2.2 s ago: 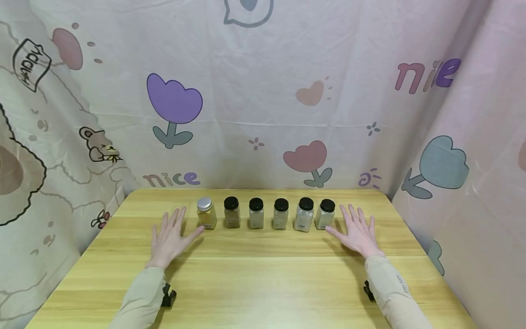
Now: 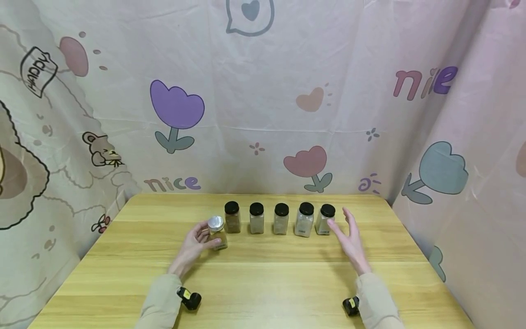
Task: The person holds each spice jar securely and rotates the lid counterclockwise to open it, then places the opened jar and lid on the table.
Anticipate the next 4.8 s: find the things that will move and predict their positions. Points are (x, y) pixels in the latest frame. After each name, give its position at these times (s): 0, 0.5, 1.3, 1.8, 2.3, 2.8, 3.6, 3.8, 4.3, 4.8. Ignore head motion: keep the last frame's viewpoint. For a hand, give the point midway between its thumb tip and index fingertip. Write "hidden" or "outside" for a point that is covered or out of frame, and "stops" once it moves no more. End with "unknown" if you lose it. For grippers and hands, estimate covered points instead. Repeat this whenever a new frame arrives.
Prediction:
glass jar of yellow spice: (218, 236) (230, 242) (254, 249) (263, 251) stops
silver jar lid: (215, 222) (228, 229) (253, 236) (263, 238) stops
left hand: (209, 233) (221, 240) (248, 247) (258, 249) stops
right hand: (334, 216) (322, 219) (274, 234) (255, 238) stops

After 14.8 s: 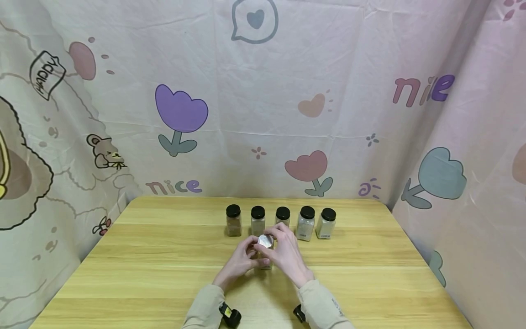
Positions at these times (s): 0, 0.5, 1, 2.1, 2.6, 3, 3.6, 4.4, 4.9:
glass jar of yellow spice: (265, 256) (265, 256) (264, 256) (264, 257) (263, 255) (259, 254) (250, 251) (222, 242) (210, 232)
silver jar lid: (265, 241) (265, 241) (265, 242) (266, 242) (264, 241) (264, 239) (261, 239) (246, 247) (228, 247)
left hand: (263, 254) (262, 255) (262, 256) (261, 256) (261, 255) (257, 253) (247, 251) (216, 240) (202, 229)
right hand: (254, 243) (253, 243) (254, 243) (255, 244) (253, 242) (253, 237) (253, 242) (238, 247) (220, 249)

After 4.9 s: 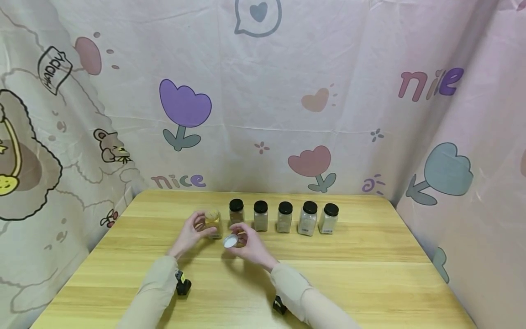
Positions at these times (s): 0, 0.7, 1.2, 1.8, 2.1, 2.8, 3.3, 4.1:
glass jar of yellow spice: (214, 226) (211, 215) stops
silver jar lid: (231, 241) (218, 240) (210, 240) stops
left hand: (206, 223) (200, 214) (181, 216) (179, 218) (174, 216) (183, 220) (202, 222) (228, 211)
right hand: (223, 243) (210, 242) (201, 241) (203, 241) (209, 243) (242, 239) (257, 238) (270, 237)

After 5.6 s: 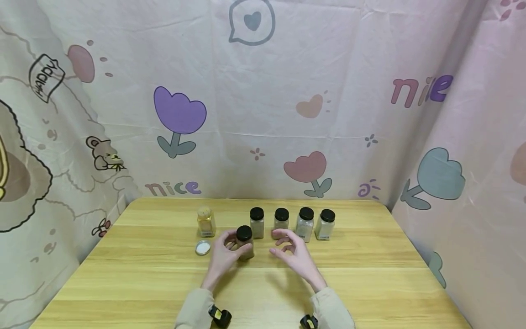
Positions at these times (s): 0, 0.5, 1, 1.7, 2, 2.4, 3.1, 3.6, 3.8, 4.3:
black-lidded jar of brown spice: (245, 243) (257, 251) (267, 257) stops
left hand: (240, 241) (253, 250) (262, 256) stops
right hand: (267, 243) (265, 243) (258, 249) stops

